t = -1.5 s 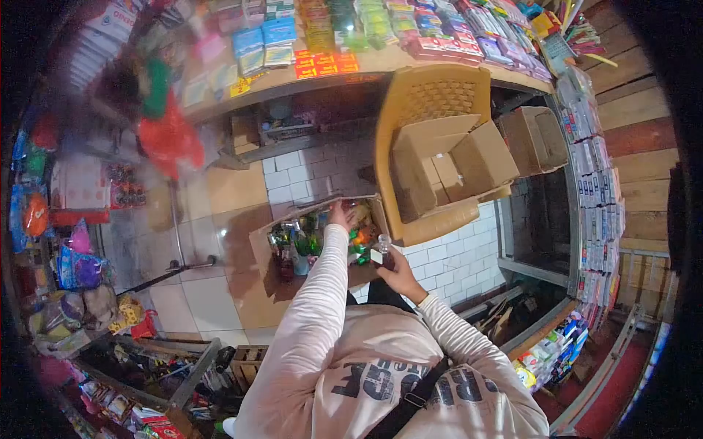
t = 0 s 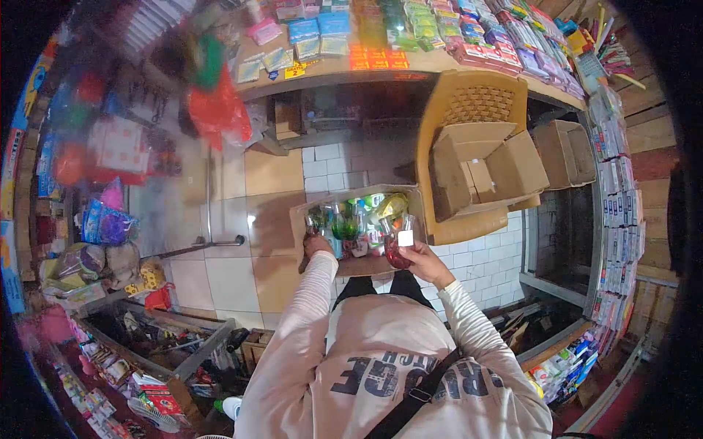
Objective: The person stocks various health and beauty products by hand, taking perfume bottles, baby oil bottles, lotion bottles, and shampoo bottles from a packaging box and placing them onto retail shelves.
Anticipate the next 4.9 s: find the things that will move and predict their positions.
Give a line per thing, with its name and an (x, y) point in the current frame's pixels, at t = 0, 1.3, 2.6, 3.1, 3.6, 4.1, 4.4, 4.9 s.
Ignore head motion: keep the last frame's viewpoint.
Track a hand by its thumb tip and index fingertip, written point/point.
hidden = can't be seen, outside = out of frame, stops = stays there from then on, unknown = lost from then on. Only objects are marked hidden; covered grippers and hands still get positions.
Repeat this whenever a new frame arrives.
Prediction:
red perfume bottle with clear cap: (397, 246) (553, 276) (622, 326) (618, 349) (612, 375) (603, 393) (602, 400) (606, 403)
red perfume bottle with clear cap: (314, 228) (529, 253) (621, 297) (629, 327) (625, 353) (617, 376) (614, 382) (613, 391)
left hand: (317, 239)/(315, 239) (538, 243)/(534, 251) (616, 313)/(620, 306) (624, 339)/(623, 338) (626, 358)/(622, 361) (622, 378)/(610, 388) (615, 386)/(607, 392) (609, 396)/(607, 400)
right hand: (402, 250)/(392, 243) (547, 284)/(546, 269) (623, 331)/(624, 320) (616, 364)/(621, 346) (610, 386)/(615, 370) (599, 405)/(604, 391) (600, 408)/(601, 399) (603, 415)/(601, 412)

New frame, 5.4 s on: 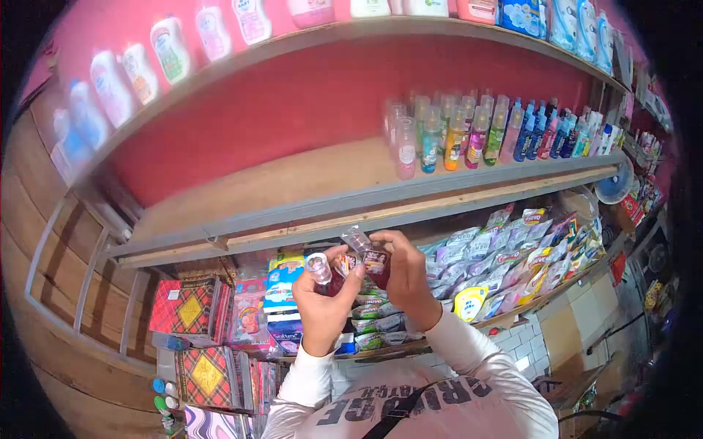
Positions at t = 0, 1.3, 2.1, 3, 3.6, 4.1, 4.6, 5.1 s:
red perfume bottle with clear cap: (369, 256) (381, 252) (389, 246) (368, 255) (361, 143) (375, 158) stops
red perfume bottle with clear cap: (323, 274) (338, 275) (340, 287) (334, 289) (307, 293) (299, 297) (305, 288) (309, 268)
left hand: (359, 269)/(346, 251) (371, 266)/(362, 264) (334, 263)/(358, 257) (365, 286)/(354, 269) (337, 287)/(327, 269) (328, 290)/(322, 280) (333, 282)/(327, 271) (339, 266)/(330, 250)
right hand: (392, 248)/(376, 238) (402, 255)/(386, 235) (397, 230)/(378, 241) (371, 230)/(362, 223) (359, 127)/(364, 113) (375, 143)/(379, 136) (379, 144)/(381, 139) (355, 133)/(360, 123)

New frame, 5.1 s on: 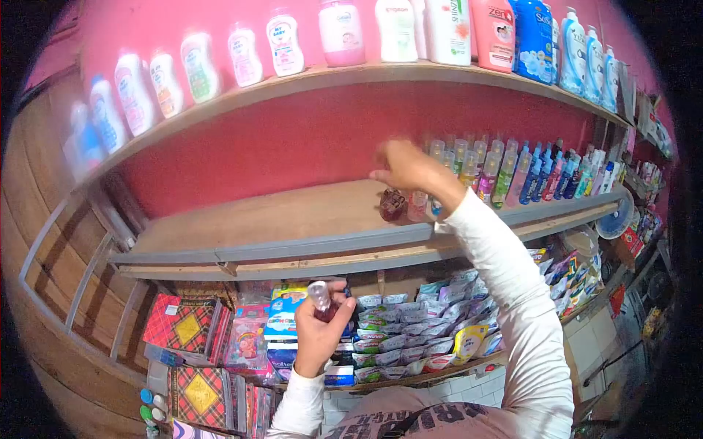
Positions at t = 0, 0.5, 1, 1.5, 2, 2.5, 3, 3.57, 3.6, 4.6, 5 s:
red perfume bottle with clear cap: (323, 303) (345, 262) (332, 237) (316, 241) (312, 247) (328, 191) (376, 169) (384, 186) (384, 186) (388, 175) (388, 175)
left hand: (352, 303)/(344, 287) (371, 273)/(357, 242) (347, 252)/(337, 230) (331, 253)/(317, 227) (297, 270)/(339, 243) (315, 282)/(267, 245) (303, 362)/(286, 339) (318, 364)/(302, 340) (318, 364)/(303, 340) (369, 369)/(366, 344) (423, 383)/(432, 368)
right hand: (374, 175)/(379, 165) (346, 250)/(357, 235) (339, 229)/(349, 211) (346, 208)/(339, 209) (326, 224)/(313, 201) (337, 169)/(337, 156) (374, 157)/(383, 150) (387, 170)/(390, 162) (388, 170)/(390, 162) (426, 279)/(422, 251) (448, 406)/(455, 406)

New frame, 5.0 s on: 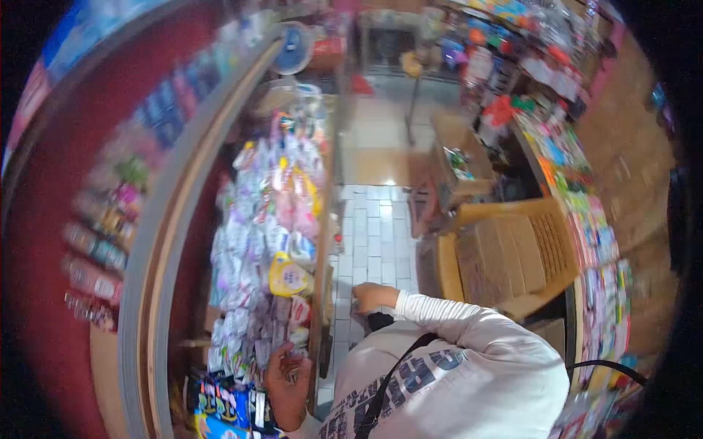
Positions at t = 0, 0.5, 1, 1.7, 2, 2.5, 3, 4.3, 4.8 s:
red perfume bottle with clear cap: hidden hidden hidden (453, 135) (455, 136) (452, 146) (474, 139) (485, 158) (487, 158)
left hand: (308, 364)/(293, 348) (364, 288)/(356, 284) (412, 199)/(403, 195) (457, 151)/(454, 148) (451, 143)/(451, 142) (444, 154)/(444, 154) (471, 148)/(469, 146) (445, 170)/(441, 169) (440, 159)/(442, 158)
right hand: (357, 312)/(359, 302) (432, 314)/(433, 312) (461, 240)/(462, 239) (465, 236)/(466, 242) (466, 202)/(470, 208) (464, 173)/(467, 181) (460, 147)/(473, 152) (472, 162)/(479, 165) (474, 163)/(481, 165)

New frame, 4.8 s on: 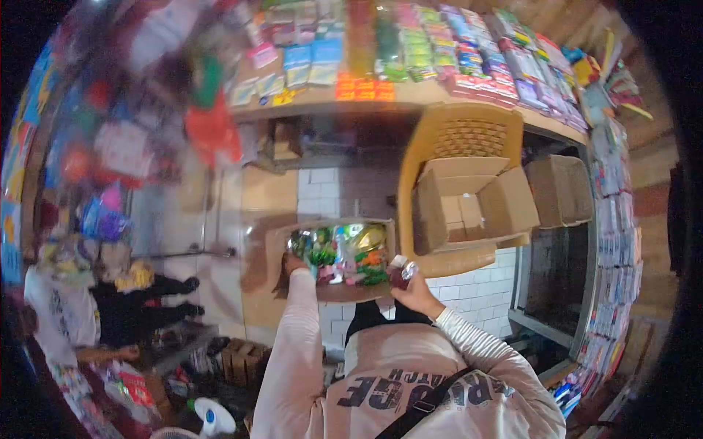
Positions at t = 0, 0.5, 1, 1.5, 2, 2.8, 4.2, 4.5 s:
red perfume bottle with clear cap: (402, 274) (422, 263) (430, 265) (503, 245) (583, 273) (607, 339) hidden hidden
red perfume bottle with clear cap: (292, 250) (292, 249) (294, 253) (321, 264) (492, 297) (598, 330) (634, 367) (634, 369)
left hand: (294, 259)/(289, 253) (291, 254)/(289, 255) (293, 255)/(289, 256) (309, 256)/(312, 247) (491, 279)/(493, 262) (591, 331)/(593, 320) (629, 364)/(622, 378) (630, 369)/(618, 384)
right hand: (392, 288)/(391, 270) (409, 275)/(418, 242) (414, 279)/(421, 243) (484, 251)/(513, 208) (568, 276)/(589, 237) (613, 350)/(617, 322) unknown

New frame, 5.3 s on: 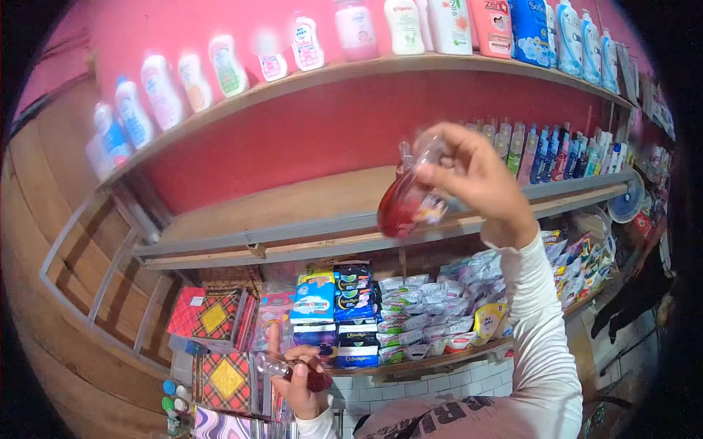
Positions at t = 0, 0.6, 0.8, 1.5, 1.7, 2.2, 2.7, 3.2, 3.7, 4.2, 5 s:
red perfume bottle with clear cap: (410, 194) (333, 150) (335, 137) (372, 147) (372, 153) (385, 152) (377, 155) stops
red perfume bottle with clear cap: (294, 372) (249, 308) (249, 308) (270, 310) (276, 310) (273, 309) (273, 301) (305, 240) (321, 221) (343, 156) (393, 156)
left hand: (301, 363)/(273, 331) (253, 299)/(253, 278) (257, 299)/(257, 281) (280, 300)/(278, 287) (286, 299)/(282, 289) (285, 299)/(281, 287) (291, 293)/(284, 279) (331, 253)/(326, 240) (327, 244)/(334, 224) (337, 286)/(325, 259) (318, 334)/(315, 317)
right hand: (420, 172)/(420, 156) (367, 135)/(380, 122) (363, 126)/(374, 116) (387, 139)/(393, 137) (390, 145)/(395, 142) (397, 149)/(403, 144) (388, 141)/(393, 133) (305, 240)/(297, 227) (315, 205)/(328, 199) (342, 131)/(356, 129) (396, 132)/(403, 130)

